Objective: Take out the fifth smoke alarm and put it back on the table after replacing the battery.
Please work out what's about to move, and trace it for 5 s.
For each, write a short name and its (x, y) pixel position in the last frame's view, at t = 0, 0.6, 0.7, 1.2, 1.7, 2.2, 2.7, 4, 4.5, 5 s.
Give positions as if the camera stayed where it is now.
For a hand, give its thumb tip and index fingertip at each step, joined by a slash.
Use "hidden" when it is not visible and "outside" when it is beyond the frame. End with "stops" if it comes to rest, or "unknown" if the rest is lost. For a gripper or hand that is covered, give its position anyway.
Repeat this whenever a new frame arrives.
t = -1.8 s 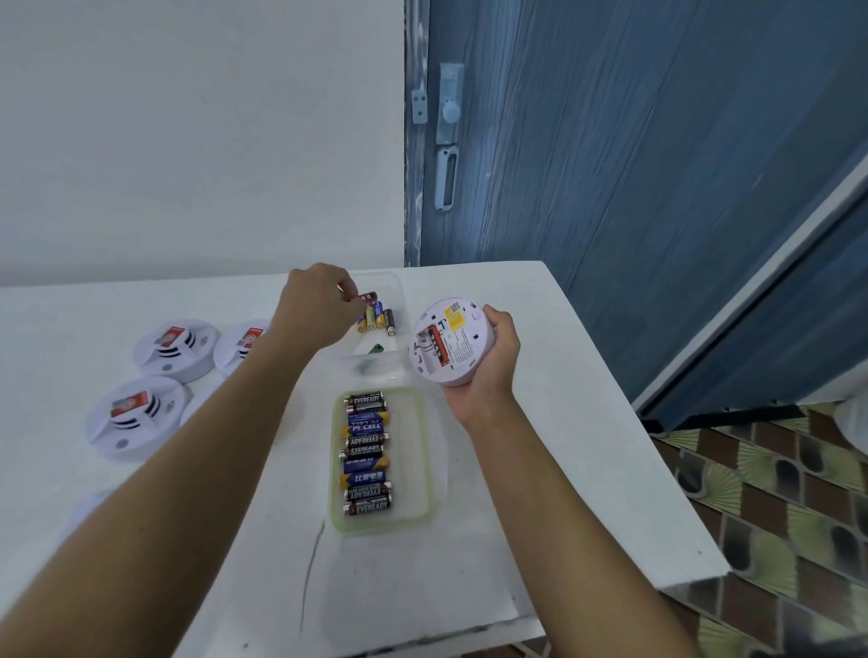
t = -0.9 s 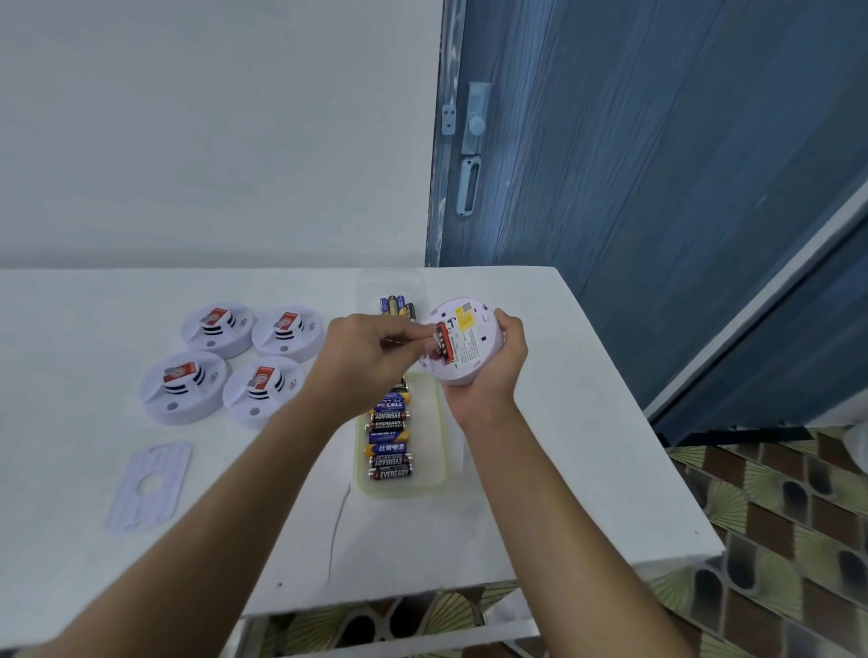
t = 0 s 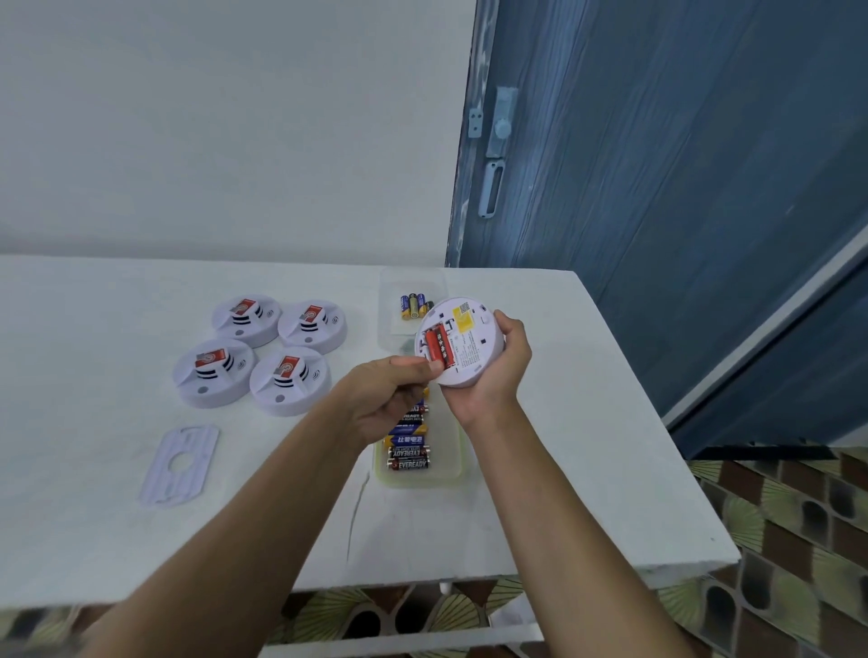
white round smoke alarm: (458, 341) (389, 355) (375, 360) (304, 376) (286, 385) (298, 384) (314, 374) (325, 363) (329, 363) (342, 366)
red battery: (443, 346) (374, 361) (361, 367) (290, 384) (273, 394) (283, 391) (303, 380) hidden hidden hidden
white mounting plate: (180, 464) (180, 464) (180, 463) (181, 458) (199, 466) (200, 461) (206, 404) (316, 363) (321, 363) (338, 361)
left hand: (441, 369)/(440, 366) (359, 395)/(359, 395) (327, 415)/(330, 415) (203, 467)/(141, 455) (202, 485)/(179, 458) (225, 465)/(176, 442) (209, 416)/(204, 429) (327, 358)/(308, 317) (339, 366)/(306, 315) (309, 354)/(315, 319)
right hand: (484, 314)/(450, 310) (416, 321)/(381, 323) (403, 326)/(370, 329) (334, 338)/(292, 341) (313, 348)/(272, 349) (326, 350)/(284, 344) (357, 335)/(304, 338) (351, 325)/(319, 319) (344, 320)/(310, 314) (359, 330)/(316, 329)

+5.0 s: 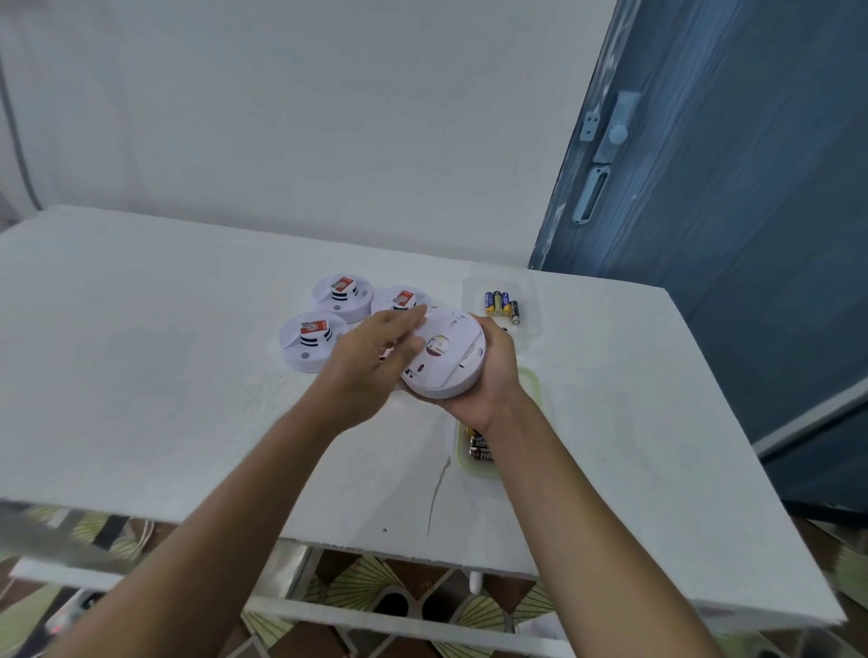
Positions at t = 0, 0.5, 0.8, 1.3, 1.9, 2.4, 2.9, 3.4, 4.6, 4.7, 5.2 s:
white round smoke alarm: (442, 351) (437, 347) (422, 329) (415, 327) (414, 321) (412, 324) (409, 323) (409, 323) (233, 294) stops
left hand: (418, 335)/(424, 303) (421, 369)/(423, 324) (400, 324)/(408, 313) (395, 327)/(403, 326) (415, 343)/(386, 292) (412, 352)/(386, 294) (408, 353)/(382, 294) (408, 353)/(382, 295) (249, 323)/(200, 274) (240, 324)/(205, 284) (240, 327)/(205, 289)
right hand: (460, 320)/(419, 313) (465, 319)/(424, 327) (467, 303)/(427, 312) (447, 310)/(433, 318) (444, 308)/(437, 298) (442, 314)/(436, 297) (439, 315)/(431, 296) (439, 315)/(431, 296) (267, 275)/(258, 288) (255, 277)/(252, 294) (249, 291)/(257, 294)

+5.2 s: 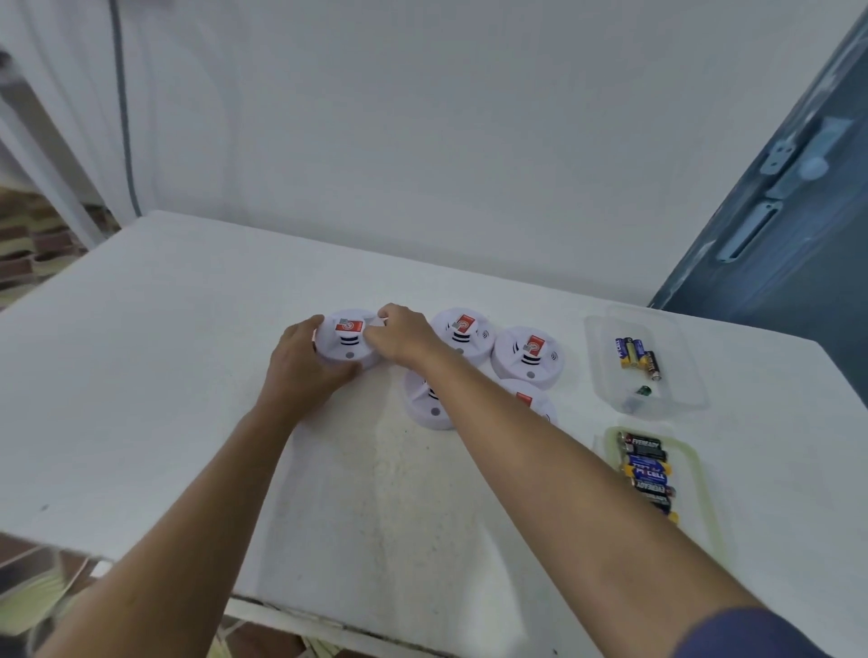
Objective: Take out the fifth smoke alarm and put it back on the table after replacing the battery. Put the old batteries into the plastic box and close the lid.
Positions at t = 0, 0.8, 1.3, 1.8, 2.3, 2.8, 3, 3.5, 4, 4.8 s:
clear lid with green rim: (665, 491) (665, 491) (665, 491) (664, 513) (680, 527) (705, 505) (685, 469) (646, 401) (617, 385) (635, 376)
clear plastic box: (643, 362) (643, 362) (643, 362) (643, 362) (643, 362) (643, 362) (643, 362) (648, 361) (653, 427) (666, 445)
bunch of black and blue batteries: (647, 475) (647, 475) (647, 475) (647, 475) (665, 513) (699, 500) (680, 468) (656, 404) (639, 397) (699, 411)
left hand: (360, 370)/(321, 323) (496, 408)/(512, 389) (623, 482)/(604, 456) (611, 485)/(604, 470) (645, 475)/(629, 485) (669, 471)/(690, 483) (647, 446)/(659, 456) (604, 393)/(619, 386) (581, 386)/(578, 367) (611, 380)/(592, 375)
right hand: (372, 331)/(374, 330) (548, 365)/(527, 351) (707, 445)/(694, 439) (703, 484)/(702, 469) (718, 486)/(735, 482) (735, 450)/(741, 448) (734, 402)/(727, 421) (668, 379)/(666, 390) (705, 456)/(708, 462) (736, 459)/(732, 463)

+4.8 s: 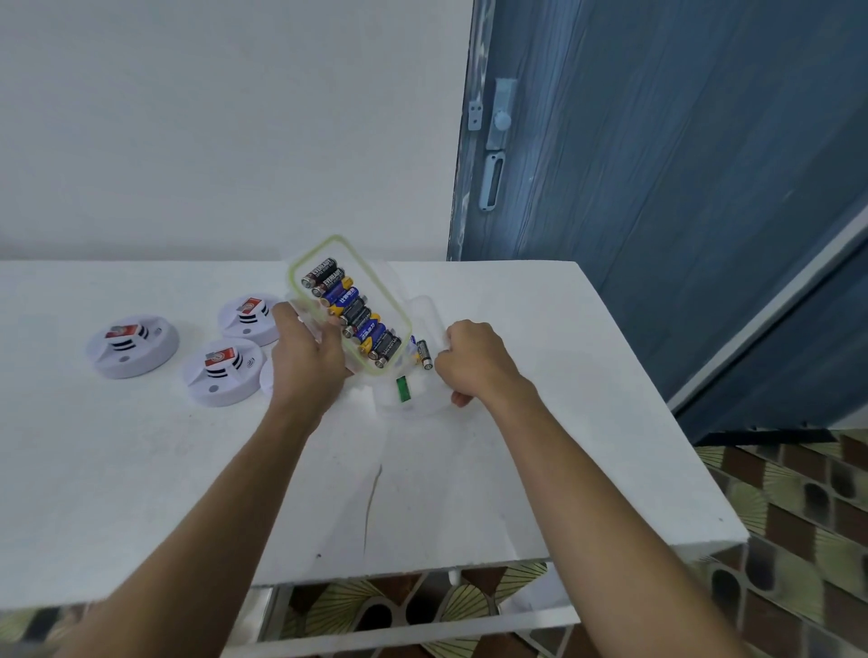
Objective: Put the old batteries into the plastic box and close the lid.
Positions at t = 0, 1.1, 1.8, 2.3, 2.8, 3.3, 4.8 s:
clear lid with green rim: (350, 307) (401, 315) (419, 304) (440, 305) (425, 325) (419, 335) (413, 335)
bunch of black and blue batteries: (350, 313) (413, 352) (413, 352) (413, 352) (413, 352) (413, 352) (415, 338)
left hand: (333, 315)/(315, 314) (363, 332)/(359, 321) (372, 320)/(371, 307) (357, 335)/(373, 288) (402, 320)/(365, 316) (395, 325)/(356, 320) (388, 329)/(350, 317)
right hand: (461, 357)/(455, 360) (451, 360)/(446, 362) (480, 312)/(456, 337) (473, 300)/(460, 289) (451, 315)/(450, 318) (445, 320)/(456, 329) (434, 327)/(452, 334)

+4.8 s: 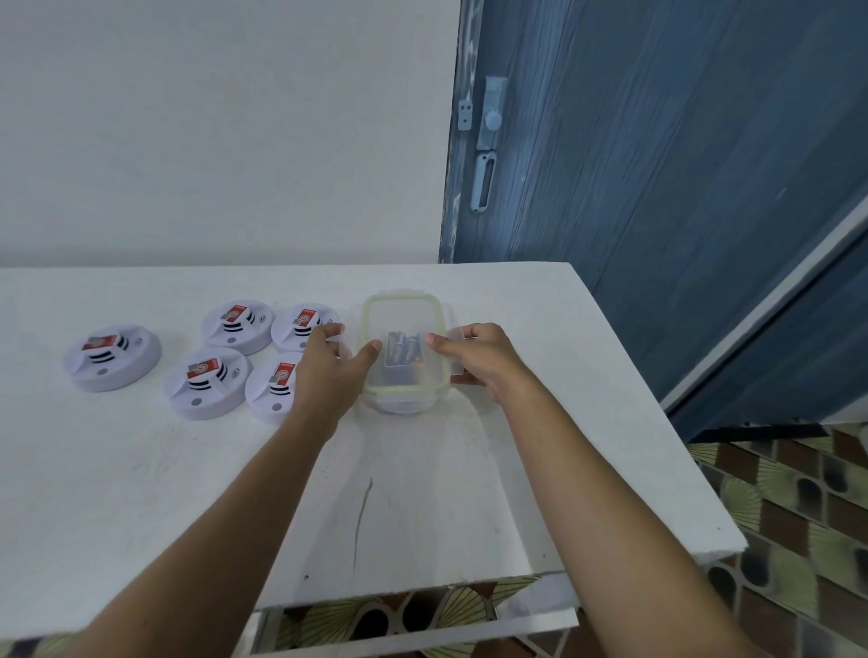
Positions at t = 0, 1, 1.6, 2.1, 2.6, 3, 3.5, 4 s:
left hand: (378, 337)/(338, 325) (369, 341)/(371, 351) (371, 341)/(375, 357) (371, 341)/(374, 354) (374, 340)/(365, 352) (386, 347)/(392, 338) (421, 411)/(394, 349) (419, 400)/(392, 354)
right hand: (425, 334)/(444, 340) (420, 344)/(439, 345) (425, 339)/(453, 339) (435, 337)/(463, 355) (440, 337)/(462, 359) (438, 335)/(446, 318) (443, 337)/(443, 319) (438, 339)/(436, 320)

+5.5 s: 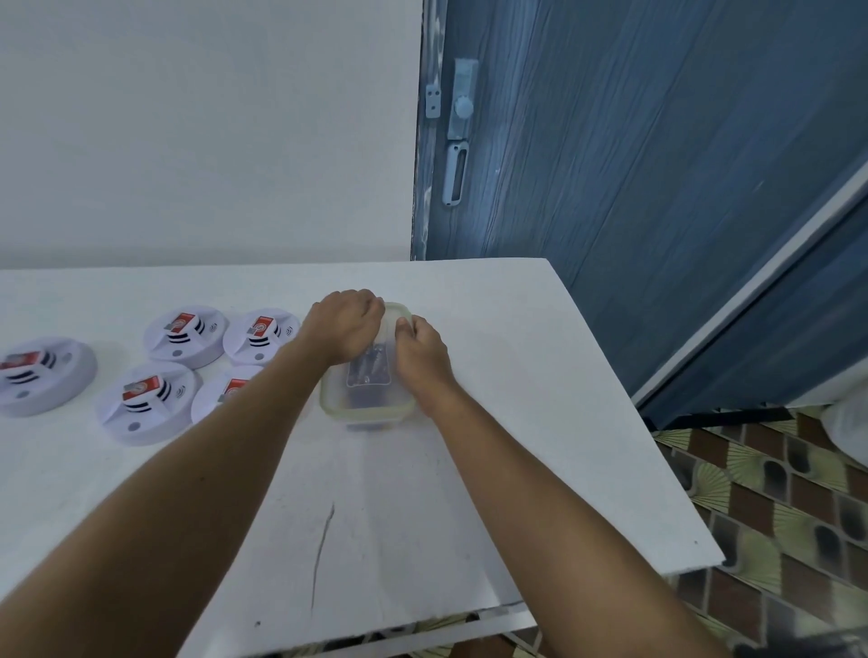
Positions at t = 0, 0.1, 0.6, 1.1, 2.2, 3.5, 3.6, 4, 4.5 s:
white round smoke alarm: (41, 376) (41, 376) (41, 376) (41, 376) (41, 376) (76, 366) (71, 369) stops
clear lid with green rim: (369, 361) (368, 361) (368, 357) (370, 355) (386, 333) (386, 333) (386, 333) (388, 333) (353, 335)
clear plastic box: (369, 379) (368, 379) (368, 377) (370, 374) (384, 350) (384, 350) (384, 350) (383, 351) (351, 353)
bunch of black and blue batteries: (369, 368) (368, 368) (370, 366) (371, 361) (386, 339) (386, 339) (386, 339) hidden hidden
white round smoke alarm: (228, 399) (228, 399) (228, 399) (228, 399) (235, 405) (245, 387) stops
white round smoke alarm: (260, 336) (260, 336) (260, 336) (260, 336) (254, 337) (246, 325) stops
left hand: (372, 298)/(360, 326) (369, 300)/(372, 314) (360, 334)/(326, 296) (356, 363)/(334, 343) (167, 364)/(171, 349) (138, 364)/(114, 341) (148, 367)/(122, 338) (203, 373)/(175, 328) (206, 374)/(176, 330)
right hand: (404, 319)/(393, 331) (403, 319)/(393, 332) (402, 320)/(390, 327) (405, 349)/(403, 336) (248, 376)/(248, 341) (248, 349)/(261, 322) (269, 340)/(277, 311) (326, 343)/(353, 298) (302, 342)/(324, 295)

